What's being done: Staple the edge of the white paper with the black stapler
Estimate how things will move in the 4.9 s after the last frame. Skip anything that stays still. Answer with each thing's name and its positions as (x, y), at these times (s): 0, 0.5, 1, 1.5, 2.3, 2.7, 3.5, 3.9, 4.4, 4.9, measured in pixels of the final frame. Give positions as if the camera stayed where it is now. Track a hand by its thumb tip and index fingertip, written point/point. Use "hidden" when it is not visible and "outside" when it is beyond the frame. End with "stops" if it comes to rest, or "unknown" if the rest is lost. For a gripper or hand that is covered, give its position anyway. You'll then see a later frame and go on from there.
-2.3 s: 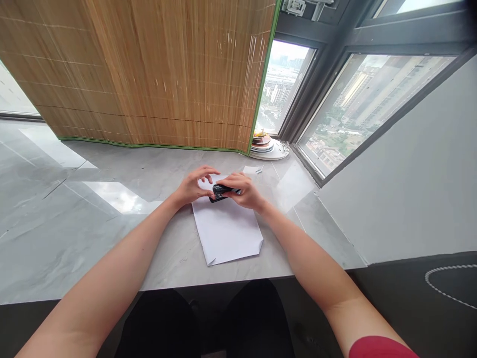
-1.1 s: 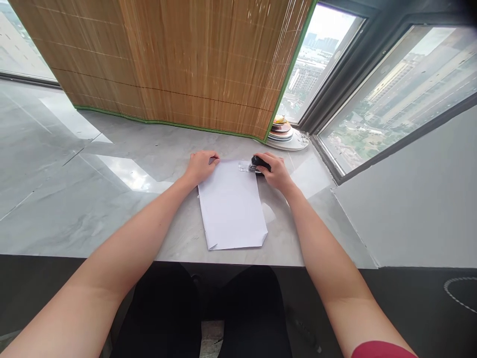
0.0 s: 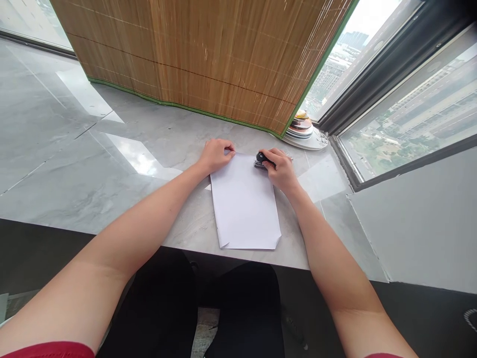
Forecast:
black stapler: (263, 161) (262, 160) (262, 162) (271, 158) (238, 178) (238, 178) (238, 178) (238, 178) (255, 188) (210, 182)
white paper: (244, 203) (246, 202) (246, 202) (242, 198) (242, 198) (242, 198) (242, 198) (242, 198) (254, 210) (213, 205)
small strip of metal staples: (297, 155) (297, 155) (297, 155) (297, 155) (297, 155) (291, 157) (289, 158) (289, 158) (252, 150) (212, 142)
left hand: (232, 153)/(236, 156) (232, 153)/(235, 156) (232, 153)/(235, 156) (231, 152)/(234, 155) (228, 144)/(231, 146) (216, 136)/(221, 139) (215, 136)/(220, 139) (215, 136)/(219, 139) (203, 130)/(204, 130) (189, 123)/(185, 125)
right hand: (266, 162)/(256, 154) (264, 162)/(255, 156) (262, 163)/(254, 160) (275, 160)/(269, 147) (265, 156)/(268, 165) (296, 151)/(293, 163) (320, 174)/(310, 182) (319, 180)/(315, 187) (248, 156)/(248, 146) (219, 149)/(215, 141)

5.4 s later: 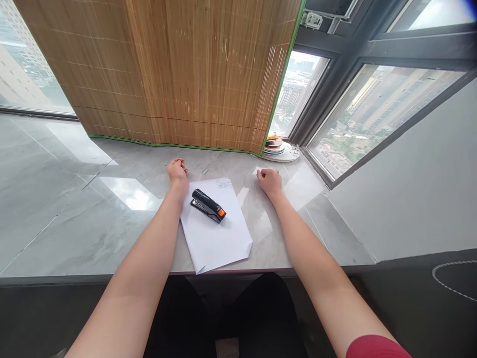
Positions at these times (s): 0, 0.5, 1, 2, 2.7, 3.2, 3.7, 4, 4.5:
black stapler: (208, 206) (205, 203) (239, 195) (248, 189) (248, 189) (246, 177) (242, 182) (256, 174) (243, 198)
white paper: (215, 226) (214, 227) (245, 219) (250, 212) stops
left hand: (184, 161)/(182, 162) (186, 162)/(185, 161) (216, 168)/(221, 168) (228, 181)/(232, 183) (225, 177)/(231, 178) (221, 158)/(230, 177) (226, 165)/(232, 180) (224, 171)/(227, 172) (235, 185)/(235, 176)
right hand: (258, 173)/(259, 181) (207, 210)/(214, 201) (239, 201)/(242, 196) (264, 187)/(253, 182) (257, 187)/(248, 182) (252, 182)/(243, 179) (245, 186)/(236, 186) (256, 180)/(252, 172) (248, 188)/(240, 187)

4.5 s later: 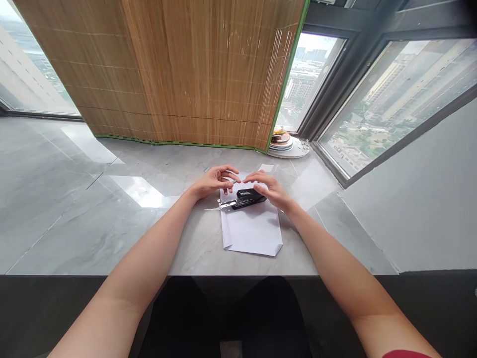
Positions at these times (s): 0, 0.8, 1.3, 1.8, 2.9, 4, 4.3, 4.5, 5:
black stapler: (247, 198) (248, 198) (248, 198) (248, 198) (252, 183) (258, 180) (262, 179) (254, 186) (276, 166)
small strip of metal staples: hidden (282, 167) (291, 171) (287, 170) (287, 170) (287, 170) (287, 170) (287, 170) hidden
left hand: (237, 185)/(237, 174) (209, 162)/(211, 161) (208, 171)/(211, 165) (214, 161)/(218, 161) (241, 186)/(241, 178) (239, 183)/(238, 178) (240, 182)/(238, 177) (244, 192)/(242, 179) (235, 182)/(237, 171)
right hand: (251, 188)/(242, 187) (282, 170)/(279, 170) (289, 175)/(286, 173) (289, 174)/(285, 170) (253, 187)/(254, 182) (258, 183)/(259, 178) (261, 183)/(263, 177) (255, 190)/(255, 184) (273, 170)/(277, 165)

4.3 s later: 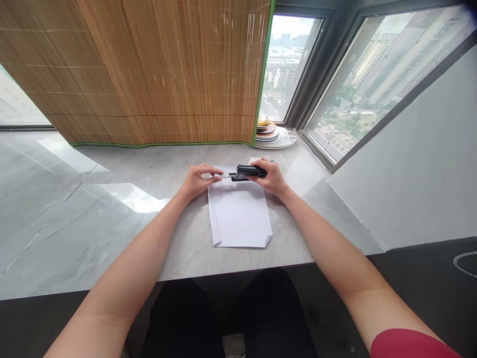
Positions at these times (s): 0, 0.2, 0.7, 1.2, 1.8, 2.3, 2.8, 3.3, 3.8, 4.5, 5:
black stapler: (249, 173) (242, 181) (262, 158) (265, 169) (259, 172) stops
white paper: (238, 210) (238, 210) (239, 207) (234, 209) (231, 211) (232, 215) (230, 215) stops
left hand: (225, 179)/(223, 174) (229, 189)/(227, 175) (221, 179)/(223, 168) (214, 179)/(219, 172) (216, 174)/(224, 171) (247, 198)/(253, 185) stops
right hand: (247, 177)/(248, 171) (241, 185)/(241, 179) (258, 163)/(262, 157) (267, 172)/(264, 166) (252, 167)/(249, 166) (249, 163)/(250, 171) stops

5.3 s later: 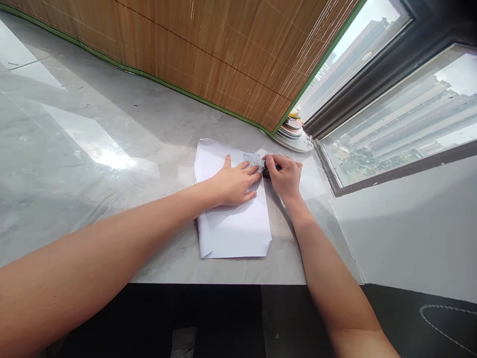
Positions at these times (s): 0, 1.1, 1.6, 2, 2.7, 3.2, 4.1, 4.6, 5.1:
black stapler: (268, 167) hidden (278, 167) (281, 166) (276, 166) (238, 171) (241, 180) (287, 197) (281, 195)
white paper: (232, 208) (232, 208) (232, 208) (232, 208) (228, 202) (230, 193) (227, 193) (274, 207) (266, 203)
left hand: (255, 192)/(263, 181) (255, 192)/(263, 180) (253, 191)/(258, 179) (252, 190)/(256, 176) (250, 188)/(253, 175) (198, 93)/(183, 125) (183, 97)/(172, 122) stops
right hand: (270, 155)/(263, 165) (267, 157)/(261, 168) (290, 151)/(278, 162) (289, 149)/(286, 149) (279, 169)/(277, 158) (238, 176)/(243, 170) (255, 170)/(248, 166) (287, 201)/(283, 188) (307, 188)/(304, 198)

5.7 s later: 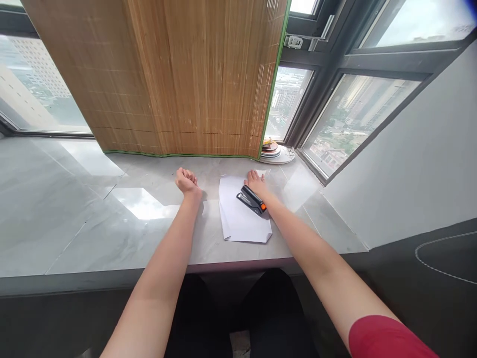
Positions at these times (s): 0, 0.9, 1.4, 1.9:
black stapler: (252, 200) (179, 211) (193, 209) (193, 209)
white paper: (244, 210) (170, 225) (186, 223) (186, 223)
small strip of metal staples: (275, 174) (275, 174) (275, 174) (180, 182)
left hand: (182, 164)/(183, 179) (124, 211)/(125, 206) (122, 207)/(126, 204) (171, 185)/(182, 183)
right hand: (246, 181)/(247, 173) (177, 201)/(171, 197) (216, 191)/(213, 193) (230, 192)/(231, 197)

